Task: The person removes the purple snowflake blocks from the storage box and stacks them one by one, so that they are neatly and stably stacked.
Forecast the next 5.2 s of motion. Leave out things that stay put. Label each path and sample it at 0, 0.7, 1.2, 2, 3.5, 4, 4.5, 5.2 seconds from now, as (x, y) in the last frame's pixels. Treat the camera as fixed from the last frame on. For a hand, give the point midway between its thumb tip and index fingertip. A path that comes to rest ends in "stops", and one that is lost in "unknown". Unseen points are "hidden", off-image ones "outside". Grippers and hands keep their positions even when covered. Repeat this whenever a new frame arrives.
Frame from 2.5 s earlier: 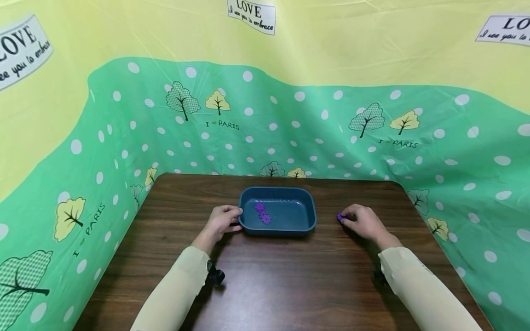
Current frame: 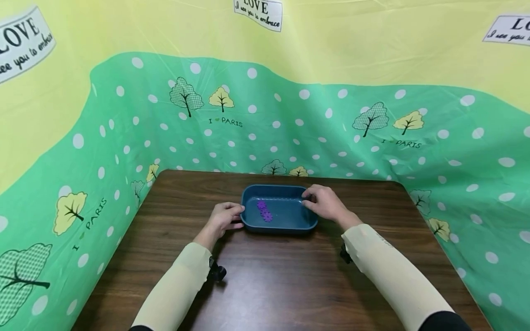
purple snowflake block: (268, 218) (268, 218) (268, 218) (268, 218) (275, 211) (284, 207) (297, 204) (315, 202)
right hand: (311, 201) (289, 208) (276, 215) (273, 218) (281, 213) (290, 208) (303, 206) (321, 204)

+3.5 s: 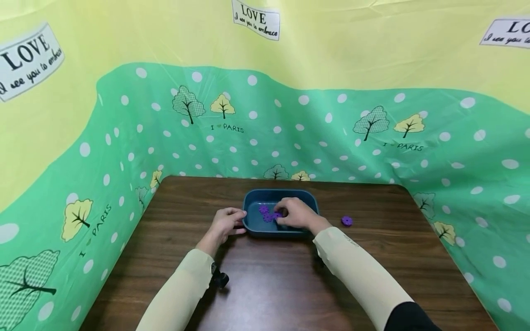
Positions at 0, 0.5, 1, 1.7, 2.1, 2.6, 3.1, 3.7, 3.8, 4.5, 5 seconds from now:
purple snowflake block: (277, 216) (286, 212) (299, 209) (316, 207) (328, 209) (343, 213) (346, 217) stops
right hand: (283, 217) (292, 212) (305, 210) (323, 209) (336, 211) (352, 215) (357, 219) (357, 222) (356, 222) (359, 220) (353, 208)

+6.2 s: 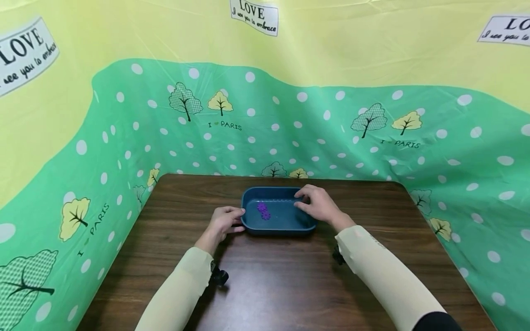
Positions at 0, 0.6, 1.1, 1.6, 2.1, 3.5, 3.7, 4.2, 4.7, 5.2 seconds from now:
right hand: (303, 202) (285, 213) (276, 215) (272, 216) (271, 216) (270, 218) stops

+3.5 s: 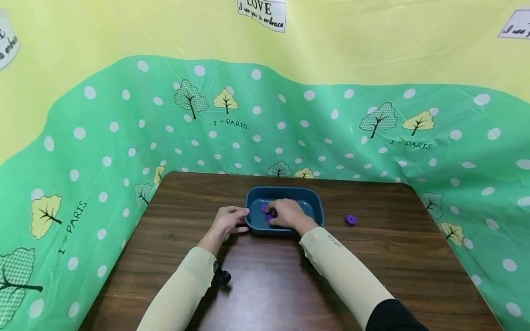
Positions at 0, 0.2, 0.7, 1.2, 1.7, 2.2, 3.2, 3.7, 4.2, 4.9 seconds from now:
purple snowflake block: (269, 217) (269, 217) (269, 217) (270, 218) (270, 218) (270, 218) (277, 216) (286, 211) (299, 207) (322, 203)
right hand: (275, 218) (275, 219) (275, 219) (276, 220) (277, 220) (275, 220) (282, 217) (291, 214) (304, 209) (329, 206)

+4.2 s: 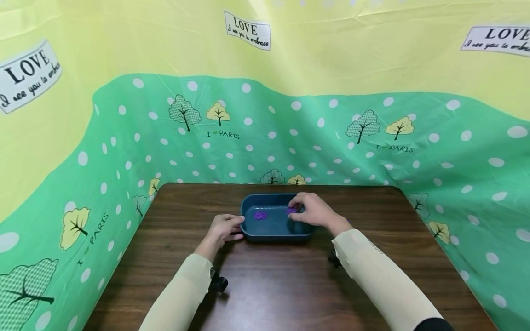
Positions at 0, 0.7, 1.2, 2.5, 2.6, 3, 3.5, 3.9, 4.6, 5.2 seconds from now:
purple snowflake block: (292, 211) (314, 207) (330, 210) (342, 221) stops
right hand: (297, 214) (321, 210) (338, 212) (355, 224) (355, 224) (355, 224) (355, 223) (352, 215) (319, 203) (300, 203)

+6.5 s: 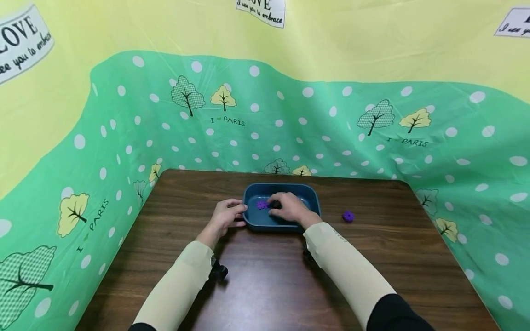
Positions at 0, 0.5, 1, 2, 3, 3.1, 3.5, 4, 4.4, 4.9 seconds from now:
purple snowflake block: (261, 205) (261, 205) (264, 206) (265, 208) (266, 209) (266, 209) (268, 209) (271, 209) (278, 208) (286, 206)
right hand: (275, 209) (274, 209) (275, 211) (275, 212) (275, 211) (275, 212) (277, 211) (280, 211) (284, 210) (290, 207)

